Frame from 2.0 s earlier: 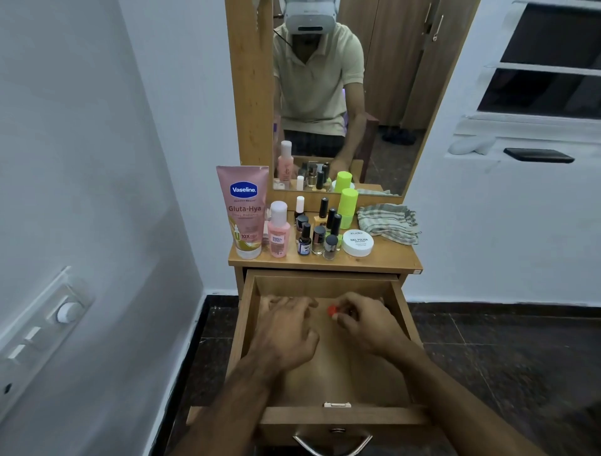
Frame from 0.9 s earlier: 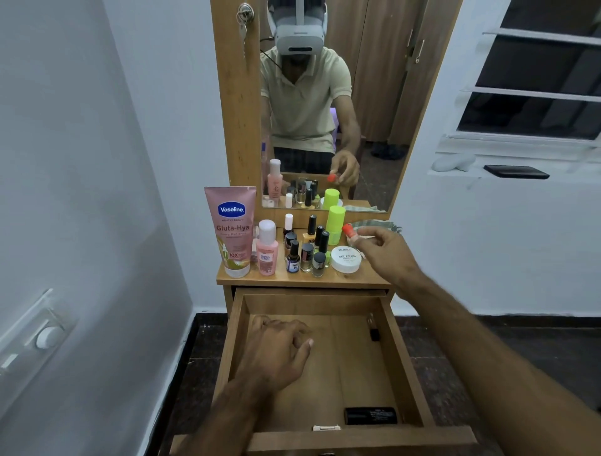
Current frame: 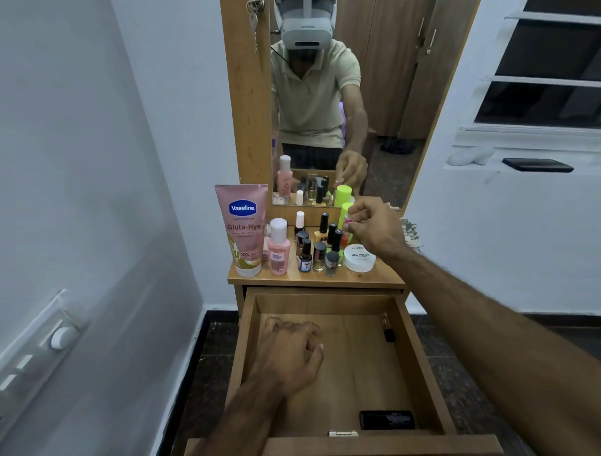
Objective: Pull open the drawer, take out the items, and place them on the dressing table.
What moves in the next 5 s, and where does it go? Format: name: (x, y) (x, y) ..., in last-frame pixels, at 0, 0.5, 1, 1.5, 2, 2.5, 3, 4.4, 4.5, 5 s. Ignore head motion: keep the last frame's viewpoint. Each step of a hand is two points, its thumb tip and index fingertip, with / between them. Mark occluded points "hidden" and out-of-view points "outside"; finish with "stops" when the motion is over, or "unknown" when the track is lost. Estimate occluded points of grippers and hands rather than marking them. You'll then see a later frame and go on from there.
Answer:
black cylindrical cosmetic tube: (387, 419) (387, 419) (387, 419) (379, 416) (367, 272) (373, 262) (352, 260) stops
small lip gloss with black cap: (387, 328) (387, 328) (387, 328) (387, 328) (387, 328) (387, 328) (387, 328) (358, 340) (351, 337) (331, 327)
right hand: (346, 225)/(351, 212) (345, 232)/(352, 218) (365, 330)/(359, 326) (380, 413)/(367, 399) (357, 271)/(359, 256) (371, 259)/(376, 233) (349, 259)/(351, 232) (362, 339)/(358, 334) (354, 338)/(351, 337) (327, 334)/(323, 313)

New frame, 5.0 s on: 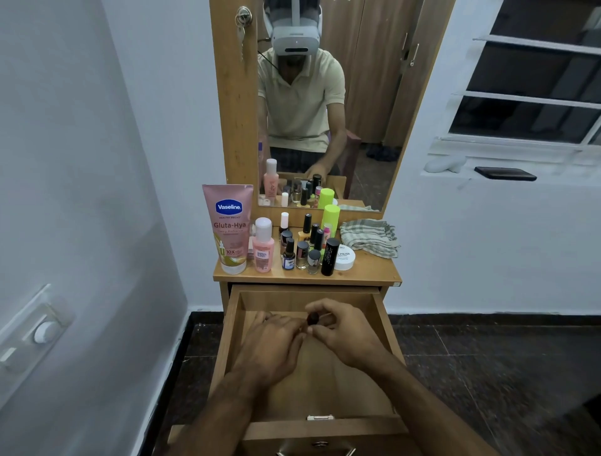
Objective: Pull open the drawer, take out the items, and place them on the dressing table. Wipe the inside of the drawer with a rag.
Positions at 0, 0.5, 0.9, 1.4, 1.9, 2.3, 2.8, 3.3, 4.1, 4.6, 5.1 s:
small lip gloss with black cap: (312, 321) (350, 264) (344, 264) stops
green and white checked rag: (369, 237) (369, 237) (369, 237) (369, 237) (373, 234) (388, 258) (337, 347) (337, 353) (341, 355) (324, 348) (334, 340)
left hand: (306, 333)/(310, 329) (306, 334)/(308, 320) (306, 335)/(307, 320) (306, 335)/(306, 321) (304, 335)/(306, 324) (301, 332)/(303, 324) (327, 319)/(330, 327) (314, 322)/(310, 311) (297, 320)/(295, 309) (303, 296)/(299, 295) (299, 315)/(289, 315)
right hand: (309, 328)/(305, 308) (351, 265)/(353, 237) (348, 268)/(349, 243) (384, 260)/(382, 238) (379, 250)/(377, 241) (385, 269)/(393, 273) (326, 371)/(324, 357) (353, 335)/(352, 325) (354, 316)/(345, 311) (331, 327)/(340, 305) (352, 301)/(356, 292)

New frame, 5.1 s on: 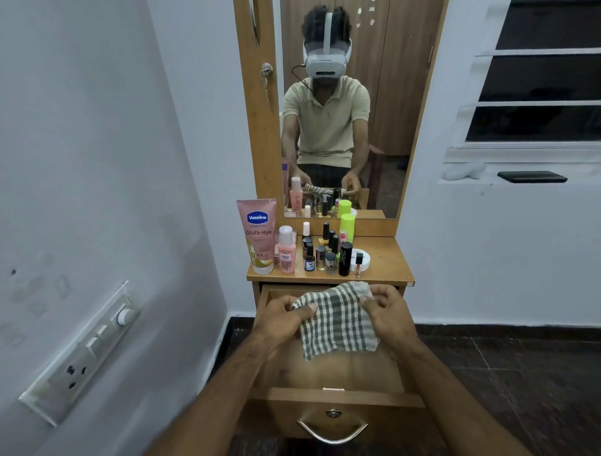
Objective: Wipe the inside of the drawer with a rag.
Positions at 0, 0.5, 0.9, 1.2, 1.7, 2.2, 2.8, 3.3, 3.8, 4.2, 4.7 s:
green and white checked rag: (338, 321) (319, 331) (330, 329) (341, 331) (344, 321) (297, 317) (277, 333) (276, 334) (272, 370) (276, 387) (274, 389)
left hand: (316, 307)/(308, 308) (318, 307)/(308, 304) (309, 320)/(303, 315) (327, 326)/(326, 315) (263, 300)/(261, 302) (262, 306)/(262, 301) (261, 306)/(261, 298) (263, 305)/(261, 297) (263, 305)/(261, 297) (262, 306)/(260, 302) (262, 307)/(259, 297)
right hand: (364, 296)/(368, 289) (336, 331)/(319, 319) (337, 324)/(347, 318) (355, 322)/(362, 308) (344, 339)/(349, 318) (282, 327)/(276, 309) (279, 340)/(270, 326) (280, 336)/(271, 318) (280, 365)/(262, 363) (285, 390)/(261, 395) (284, 389)/(253, 393)

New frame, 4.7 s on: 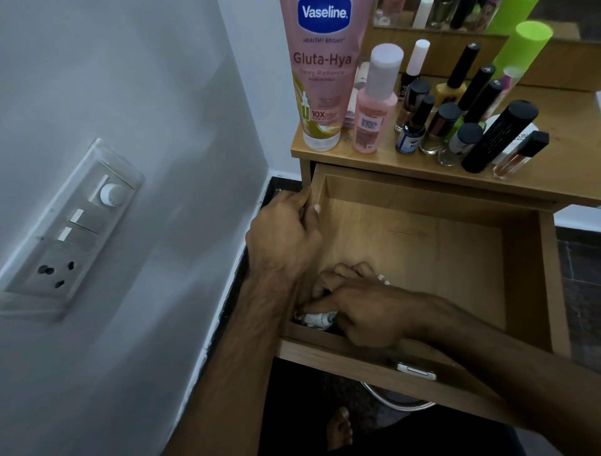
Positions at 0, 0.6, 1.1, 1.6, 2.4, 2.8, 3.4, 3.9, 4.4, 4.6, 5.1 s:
green and white checked rag: (322, 317) (336, 323) (352, 325) (391, 334) (513, 281) (510, 287) outside (596, 248) (476, 252) (485, 244) (482, 247)
left hand: (314, 203)/(310, 183) (314, 204)/(311, 187) (315, 204)/(311, 188) (319, 205)/(320, 178) (447, 255)/(451, 237) (446, 255)/(448, 241) (452, 264)/(451, 251) (442, 254)/(438, 248) (409, 250)/(412, 221) (407, 243)/(411, 216) (396, 242)/(403, 214)
right hand: (336, 317)/(293, 313) (351, 323)/(309, 317) (369, 327)/(323, 321) (409, 330)/(359, 330) (506, 365)/(479, 339) (493, 368)/(479, 339) (572, 346)/(562, 329) (533, 257)/(528, 238) (442, 268)/(447, 230) (429, 275)/(434, 237) (429, 284)/(434, 241)

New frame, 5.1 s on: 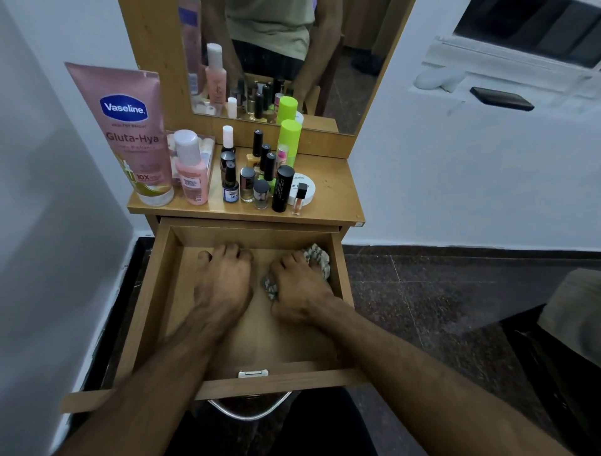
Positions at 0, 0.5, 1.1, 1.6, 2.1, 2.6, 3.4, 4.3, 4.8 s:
green and white checked rag: (305, 265) (306, 267) (300, 290) (289, 346) (284, 300) (283, 282) (307, 259) (304, 257) (284, 266)
right hand: (273, 303)/(275, 268) (270, 299)/(275, 264) (284, 317)/(279, 282) (295, 347)/(274, 329) (277, 304)/(276, 290) (283, 280)/(289, 274) (297, 275)/(303, 279) (299, 268)/(304, 264) (285, 285)/(291, 279)

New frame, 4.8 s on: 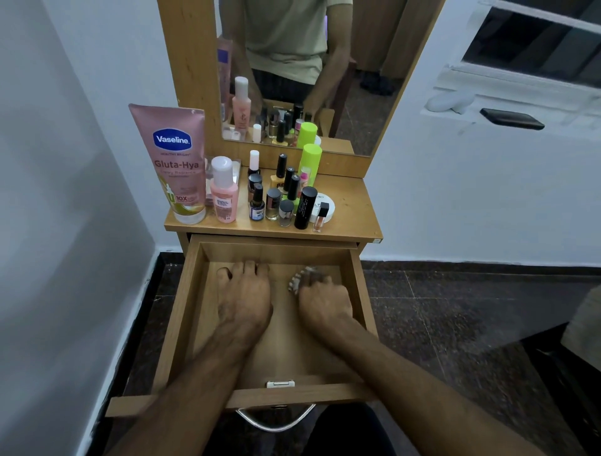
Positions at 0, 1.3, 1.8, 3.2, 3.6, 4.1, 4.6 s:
green and white checked rag: (304, 280) (294, 278) (297, 281) (213, 281) (209, 321) (212, 340) (171, 330)
left hand: (264, 292)/(263, 263) (259, 286)/(256, 262) (222, 267)/(214, 236) (188, 265)/(186, 256) (182, 265)/(184, 258) (126, 325)/(127, 300) (114, 339)/(105, 303)
right hand: (305, 299)/(311, 293) (299, 292)/(302, 286) (300, 287)/(303, 280) (221, 292)/(205, 269) (224, 325)/(203, 298) (206, 333)/(184, 329) (170, 335)/(149, 321)

